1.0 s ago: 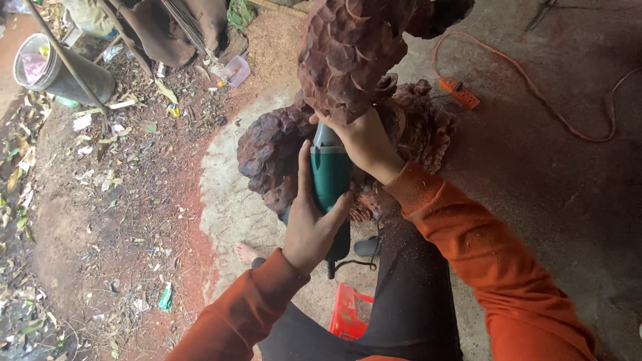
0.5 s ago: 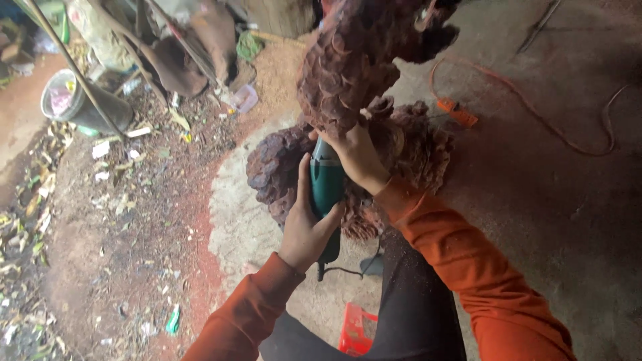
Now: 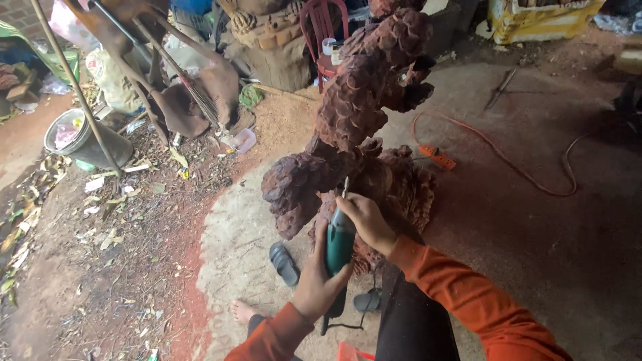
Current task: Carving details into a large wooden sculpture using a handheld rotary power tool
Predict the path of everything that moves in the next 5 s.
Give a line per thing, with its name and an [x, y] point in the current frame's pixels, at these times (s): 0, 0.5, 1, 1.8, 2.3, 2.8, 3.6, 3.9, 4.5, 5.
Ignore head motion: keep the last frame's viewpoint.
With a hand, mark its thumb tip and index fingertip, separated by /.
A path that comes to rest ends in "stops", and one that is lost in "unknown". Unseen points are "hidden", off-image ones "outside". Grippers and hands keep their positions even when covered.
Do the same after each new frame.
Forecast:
teal handheld rotary power tool: [338, 251] [328, 229] [322, 228] [317, 254] [344, 234] [357, 236] [372, 243] [374, 236] [387, 234] [401, 235]
left hand: [352, 264]/[325, 219] [343, 248]/[317, 193] [337, 247]/[314, 189] [332, 269]/[301, 217] [360, 249]/[327, 196] [372, 252]/[331, 201] [389, 258]/[348, 205] [394, 248]/[347, 201] [408, 243]/[355, 203] [418, 245]/[376, 199]
right hand: [338, 198]/[336, 214] [336, 168]/[324, 168] [333, 165]/[321, 173] [315, 191]/[308, 196] [340, 167]/[331, 179] [343, 169]/[338, 188] [361, 175]/[353, 188] [356, 170]/[350, 194] [359, 172]/[363, 197] [388, 172]/[384, 186]

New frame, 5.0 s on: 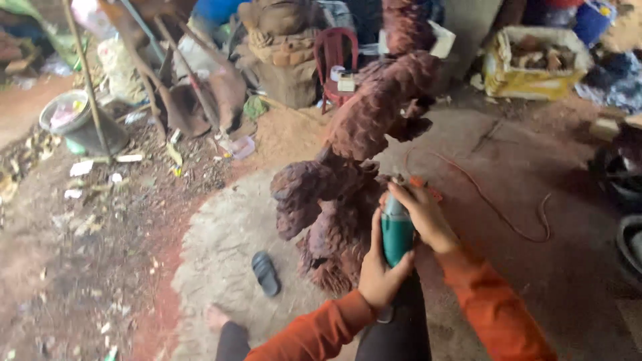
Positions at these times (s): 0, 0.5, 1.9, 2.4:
teal handheld rotary power tool: [397, 241] [336, 301] [298, 324] [298, 317]
left hand: [414, 249]/[378, 207] [350, 309]/[321, 272] [306, 329]/[287, 301] [310, 321]/[290, 295]
right hand: [390, 183]/[385, 196] [328, 252]/[325, 265] [297, 286]/[301, 297] [293, 279]/[299, 293]

